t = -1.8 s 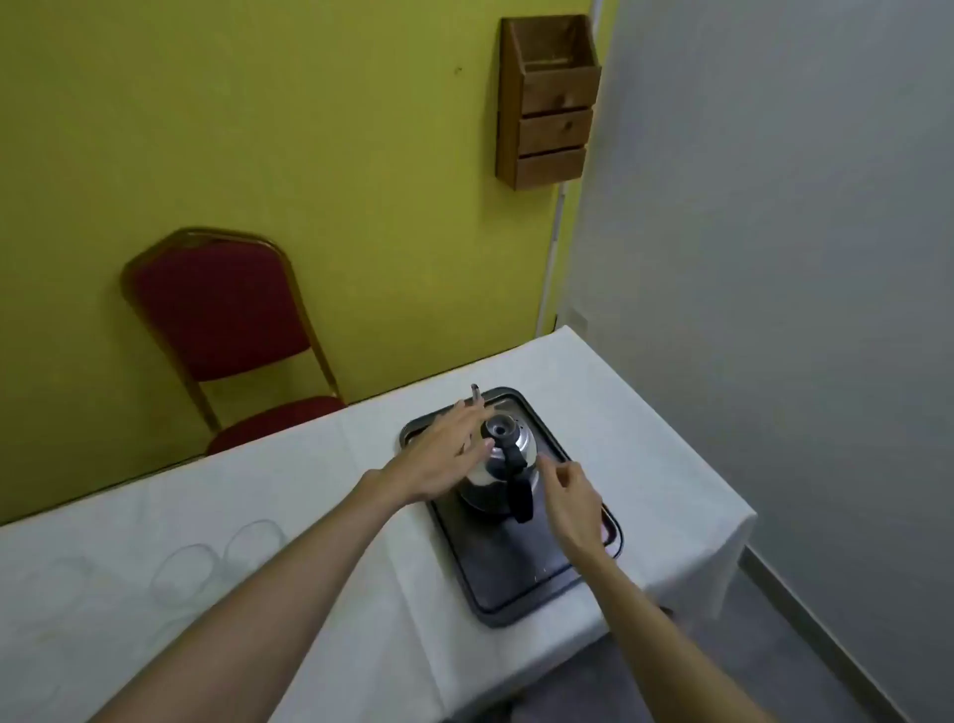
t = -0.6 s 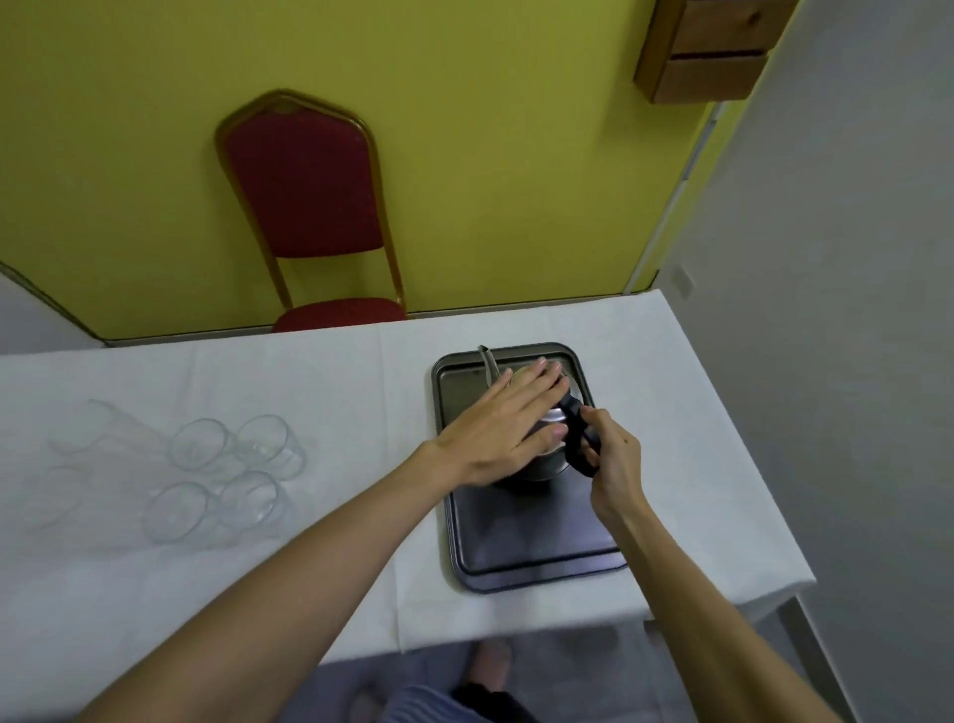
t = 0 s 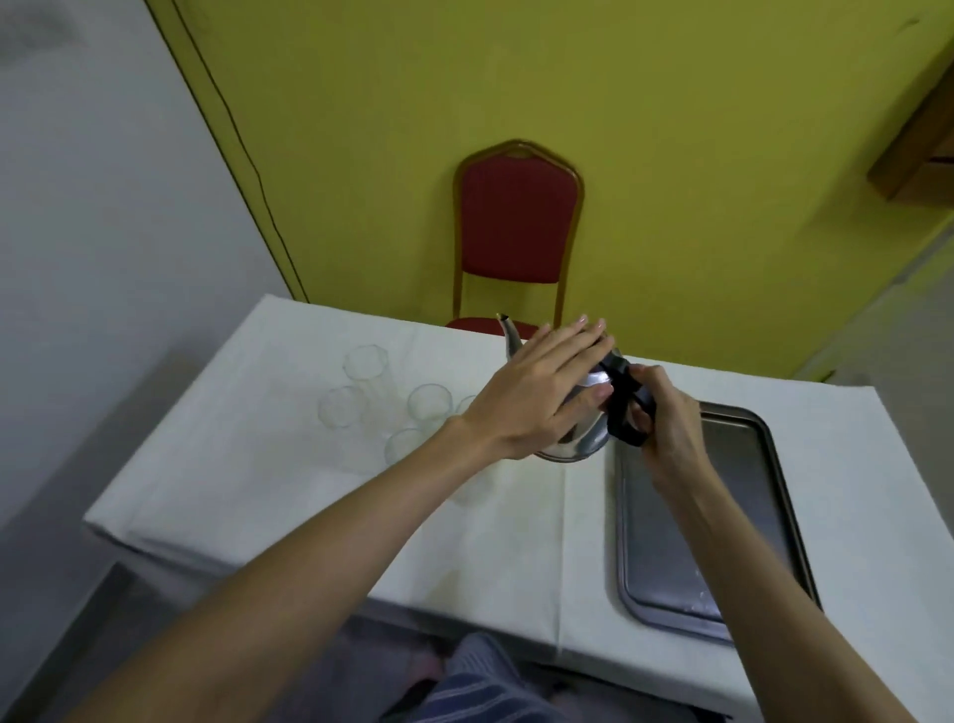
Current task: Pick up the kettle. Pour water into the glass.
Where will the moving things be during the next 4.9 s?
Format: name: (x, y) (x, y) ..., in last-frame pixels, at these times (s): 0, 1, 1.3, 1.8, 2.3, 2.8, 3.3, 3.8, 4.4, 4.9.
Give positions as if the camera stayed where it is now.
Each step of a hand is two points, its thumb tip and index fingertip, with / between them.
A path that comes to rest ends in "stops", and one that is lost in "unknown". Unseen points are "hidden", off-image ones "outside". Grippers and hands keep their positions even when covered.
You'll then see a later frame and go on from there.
steel kettle with black handle: (569, 405) (442, 398) (447, 393) (451, 385) (452, 382) (451, 378) (452, 381) (454, 382) (444, 388) (434, 383)
left hand: (602, 385)/(606, 333) (424, 366)/(428, 320) (419, 361)/(418, 315) (416, 354)/(409, 308) (413, 350)/(404, 305) (414, 346)/(404, 301) (410, 348)/(406, 306) (414, 346)/(409, 306) (417, 345)/(414, 305) (438, 343)/(437, 301)
right hand: (628, 368)/(618, 387) (442, 335)/(462, 362) (440, 323)/(461, 351) (428, 310)/(464, 349) (421, 302)/(460, 341) (420, 299)/(459, 336) (420, 303)/(460, 338) (425, 304)/(463, 340) (425, 312)/(458, 346) (476, 330)/(474, 346)

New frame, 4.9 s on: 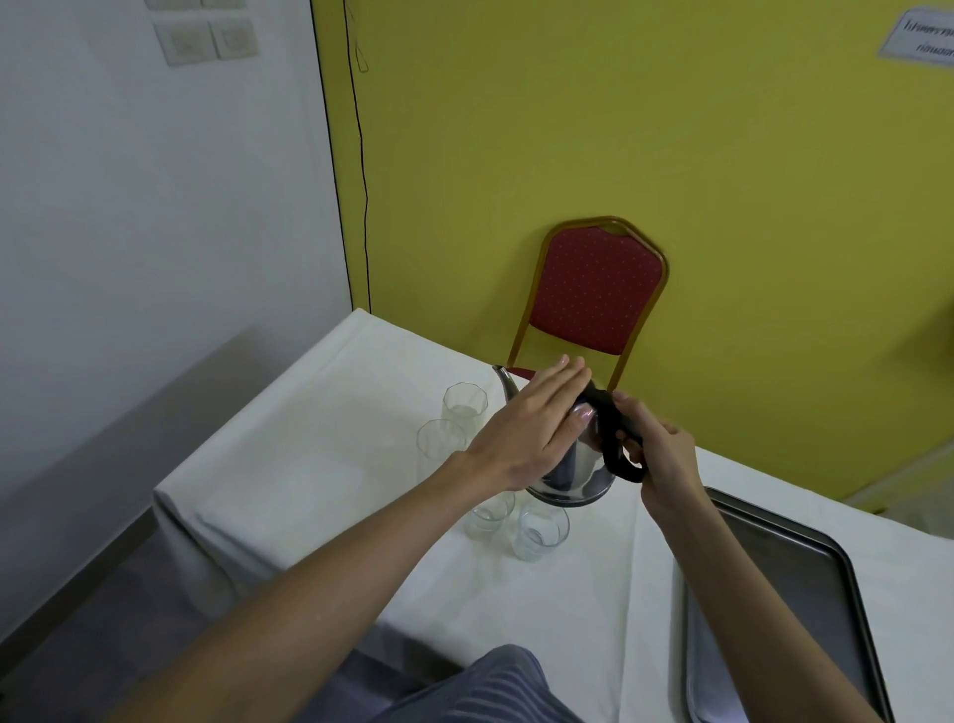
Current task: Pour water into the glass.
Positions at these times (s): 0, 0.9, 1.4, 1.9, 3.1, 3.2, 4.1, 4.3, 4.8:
steel kettle with black handle: (568, 444) (562, 479) (565, 478) (577, 477) (599, 462) (601, 463) (604, 466) (602, 466) (595, 471)
left hand: (585, 407)/(583, 364) (520, 441)/(509, 398) (522, 440)/(511, 396) (535, 439)/(520, 394) (553, 427)/(531, 380) (554, 426)/(532, 379) (558, 429)/(535, 379) (555, 430)/(534, 380) (547, 432)/(528, 383)
right hand: (612, 400)/(611, 416) (537, 398)/(563, 440) (539, 396)/(566, 438) (548, 394)/(583, 436) (561, 376)/(592, 417) (562, 375)/(591, 414) (566, 377)/(597, 416) (563, 377)/(593, 414) (557, 378)/(587, 419)

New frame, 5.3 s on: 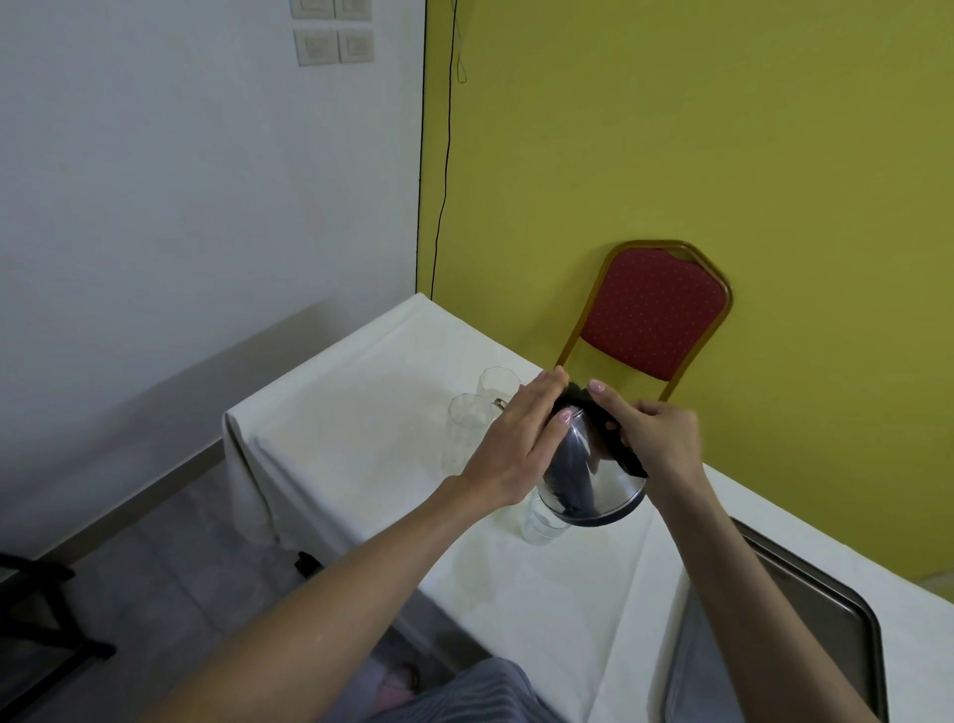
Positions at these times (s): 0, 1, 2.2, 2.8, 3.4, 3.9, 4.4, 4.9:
steel kettle with black handle: (589, 461) (648, 490) (652, 494) (657, 499) (658, 500) (688, 534) stops
left hand: (564, 409)/(562, 370) (642, 448)/(629, 402) (626, 452)/(614, 411) (632, 457)/(620, 413) (670, 457)/(662, 412) (665, 492)/(655, 443) stops
right hand: (588, 379)/(604, 429) (659, 416)/(670, 466) (639, 415)/(662, 468) (647, 418)/(668, 471) (690, 443)/(686, 481) (685, 450)/(703, 509) (681, 456)/(702, 512) (685, 458)/(707, 516)

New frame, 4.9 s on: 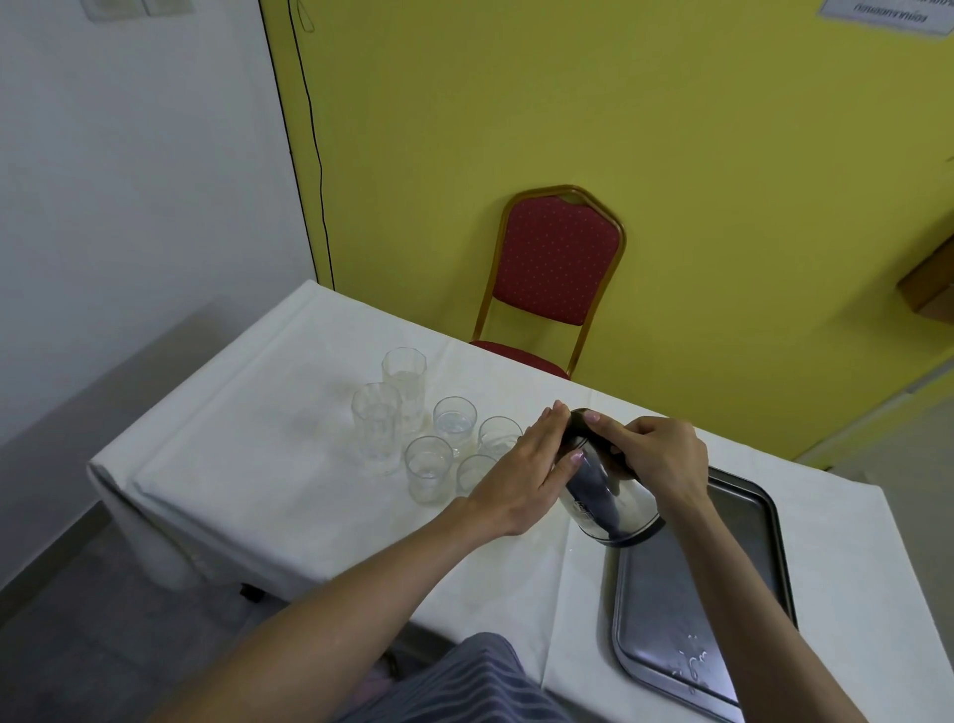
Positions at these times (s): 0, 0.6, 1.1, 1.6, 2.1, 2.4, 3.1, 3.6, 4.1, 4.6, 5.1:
steel kettle with black handle: (608, 482) (611, 483) (607, 493) (604, 483) (560, 504) (547, 502) (544, 495) (542, 496) (545, 501) (547, 520) (581, 531)
left hand: (578, 449)/(562, 401) (583, 448)/(568, 402) (606, 449)/(590, 404) (622, 445)/(600, 396) (530, 459)/(508, 413) (506, 462)/(489, 418) (496, 456)/(479, 408) (497, 454)/(479, 410) (505, 457)/(488, 411) (551, 473)/(542, 417) (546, 491)/(526, 439)
right hand: (590, 407)/(618, 457) (595, 406)/(621, 457) (619, 424)/(637, 476) (634, 428)/(640, 468) (536, 421)/(564, 467) (512, 416)/(550, 468) (498, 404)/(549, 448) (495, 403)/(543, 450) (506, 409)/(552, 463) (574, 452)/(591, 487) (550, 441)/(588, 495)

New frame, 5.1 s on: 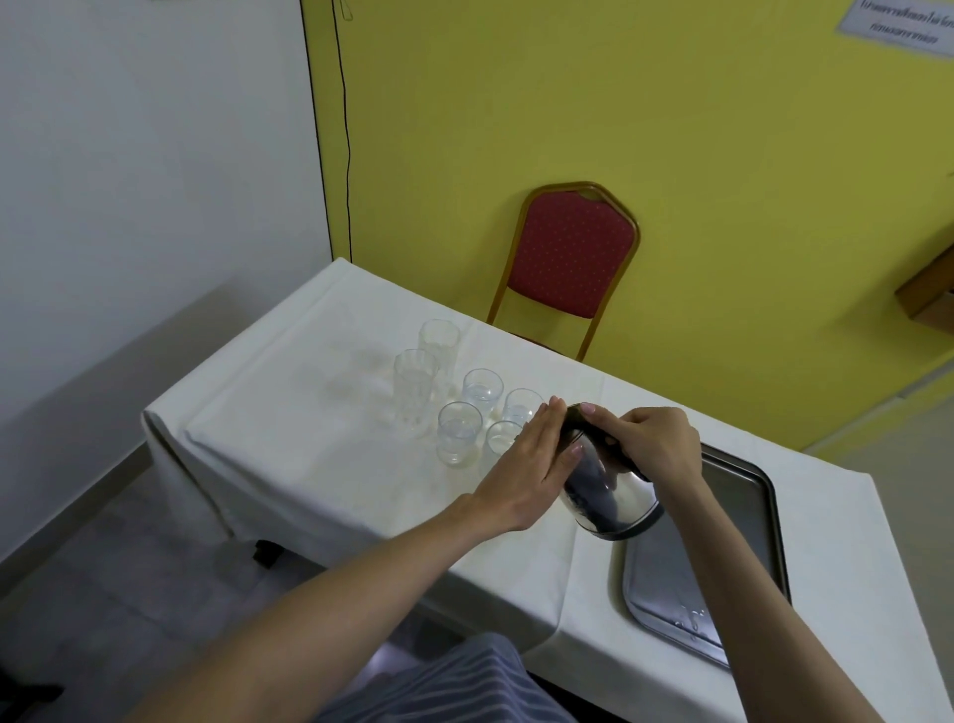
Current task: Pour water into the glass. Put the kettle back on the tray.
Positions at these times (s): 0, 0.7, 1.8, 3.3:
steel kettle with black handle: (608, 479) (621, 464) (633, 458) (751, 497)
left hand: (578, 442)/(559, 399) (583, 434)/(559, 392) (595, 426)/(570, 384) (759, 508)/(789, 465)
right hand: (584, 398)/(614, 449) (578, 389)/(632, 426) (583, 374)/(637, 413) (776, 533)/(782, 533)

